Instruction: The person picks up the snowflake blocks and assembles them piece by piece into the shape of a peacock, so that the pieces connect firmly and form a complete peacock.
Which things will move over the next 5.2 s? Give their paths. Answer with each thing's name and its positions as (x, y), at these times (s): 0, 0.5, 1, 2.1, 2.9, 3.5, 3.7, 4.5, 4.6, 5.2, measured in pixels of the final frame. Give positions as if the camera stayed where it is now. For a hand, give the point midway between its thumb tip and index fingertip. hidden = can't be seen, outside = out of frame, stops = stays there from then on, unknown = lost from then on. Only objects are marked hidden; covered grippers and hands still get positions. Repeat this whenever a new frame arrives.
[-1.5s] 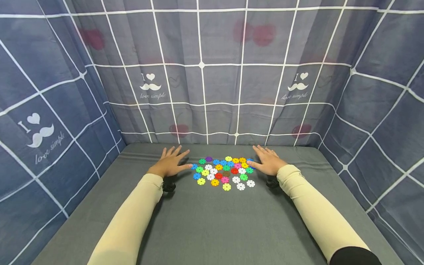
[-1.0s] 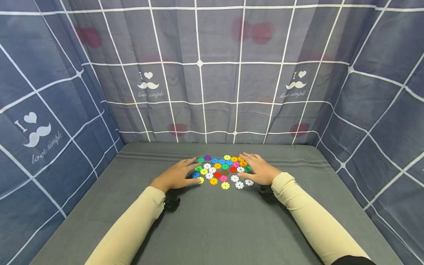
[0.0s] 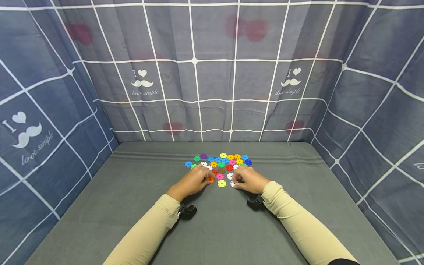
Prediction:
orange snowflake block: (210, 180) (210, 180) (216, 177) (217, 177) (211, 170) (213, 172) (213, 172) (216, 175) (216, 176) (217, 178)
white snowflake block: (233, 184) (231, 181) (225, 177) (223, 180) (215, 173) (217, 176) (217, 177) (219, 180) (220, 182) (221, 184)
left hand: (210, 182) (211, 183) (215, 181) (217, 181) (209, 171) (211, 173) (212, 173) (215, 177) (215, 178) (217, 181)
right hand: (232, 186) (227, 182) (224, 179) (222, 181) (222, 184) (222, 189) (223, 189) (224, 179) stops

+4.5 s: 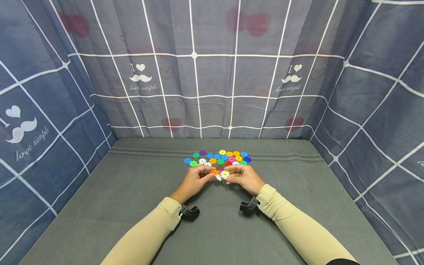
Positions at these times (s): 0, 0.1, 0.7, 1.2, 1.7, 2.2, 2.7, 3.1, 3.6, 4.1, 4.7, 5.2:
white snowflake block: hidden hidden hidden hidden hidden hidden (244, 178) (243, 178) (235, 174) (227, 173) (226, 176) (227, 177)
right hand: (224, 176) (224, 176) (222, 179) (223, 180) (222, 179) (230, 170) (241, 175) (242, 178) (232, 174) (226, 174) (224, 176) (225, 178)

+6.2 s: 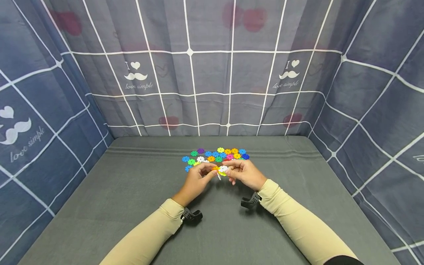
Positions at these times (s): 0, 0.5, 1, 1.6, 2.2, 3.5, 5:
orange snowflake block: (216, 169) (211, 165) (213, 166) (215, 168) (218, 172) (220, 174) (219, 178)
white snowflake block: (219, 176) (214, 172) (215, 175) (216, 177) (217, 180) (218, 181) (215, 185)
yellow snowflake block: (223, 174) (217, 169) (219, 172) (220, 174) (222, 178) (222, 180) (220, 183)
white snowflake block: (223, 169) (218, 165) (220, 167) (222, 170) (224, 176) (226, 178) (224, 182)
green snowflake block: (235, 168) (235, 168) (235, 171) (231, 165) (225, 171) (225, 174) (223, 175)
right hand: (223, 170) (237, 169) (235, 174) (229, 167) (224, 172) (223, 175) (220, 178)

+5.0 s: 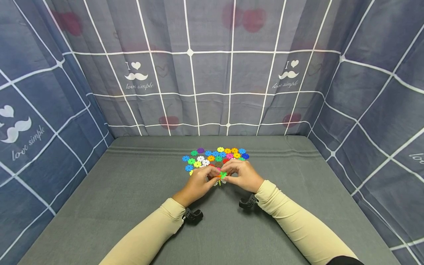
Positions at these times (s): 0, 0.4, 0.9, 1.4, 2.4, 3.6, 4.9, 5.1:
orange snowflake block: (219, 177) (221, 176) (221, 175) (221, 177) (222, 176) (212, 166) (217, 171) (218, 173)
white snowflake block: (215, 184) (216, 182) (218, 183) (218, 184) (217, 182) (212, 173) (215, 179) (215, 180)
yellow snowflake block: (220, 183) (221, 181) (223, 182) (222, 184) (222, 182) (216, 171) (219, 178) (219, 179)
white snowflake block: (224, 181) (225, 181) (226, 180) (226, 182) (227, 180) (218, 166) (223, 175) (223, 177)
green snowflake block: (223, 174) (223, 171) (223, 171) (224, 168) (224, 171) (212, 162) (219, 166) (219, 168)
left hand: (219, 178) (218, 175) (219, 176) (219, 177) (220, 176) (208, 166) (215, 172) (215, 173)
right hand: (220, 177) (221, 173) (221, 173) (222, 169) (222, 172) (229, 178) (223, 173) (223, 174)

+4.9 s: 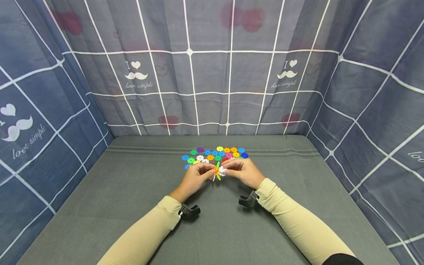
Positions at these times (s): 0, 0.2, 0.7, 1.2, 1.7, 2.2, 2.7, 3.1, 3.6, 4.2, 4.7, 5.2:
orange snowflake block: (217, 170) (217, 172) (218, 172) (217, 170) (212, 166) (206, 161) (206, 160) (205, 161) (205, 161) (205, 162) (203, 164) (204, 166)
white snowflake block: (214, 177) (214, 178) (214, 179) (215, 178) (212, 172) (207, 167) (208, 166) (209, 165) (210, 165) (210, 165) stops
yellow snowflake block: (219, 177) (219, 178) (219, 178) (221, 178) (216, 171) (211, 164) stops
white snowflake block: (223, 174) (223, 175) (223, 176) (224, 175) (219, 167) (212, 159) (210, 157) (210, 156) (208, 156) (208, 157) (207, 158) (206, 161)
green snowflake block: (218, 165) (219, 167) (220, 167) (218, 165) (211, 161) (203, 157) (201, 157) (200, 158) (199, 157) (200, 159) (197, 162) (198, 163)
white snowflake block: (221, 170) (222, 172) (223, 172) (222, 170) (216, 162) (208, 155) (205, 154) (204, 154) (203, 155) (203, 156) (201, 158) (202, 161)
left hand: (214, 171) (215, 172) (216, 172) (216, 173) (209, 167) (203, 162) (203, 163) (202, 163) (202, 164) (204, 165) (206, 166) (208, 169)
right hand: (222, 171) (222, 173) (221, 173) (221, 169) (223, 166) (216, 171) (215, 174) (217, 173) (215, 167) stops

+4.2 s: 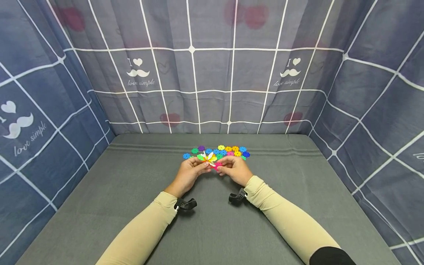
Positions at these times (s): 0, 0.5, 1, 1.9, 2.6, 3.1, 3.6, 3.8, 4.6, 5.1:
right hand: (215, 168) (215, 167) (214, 168) (224, 162) (221, 172) (222, 174) (221, 164) (220, 164) (217, 164) (216, 165)

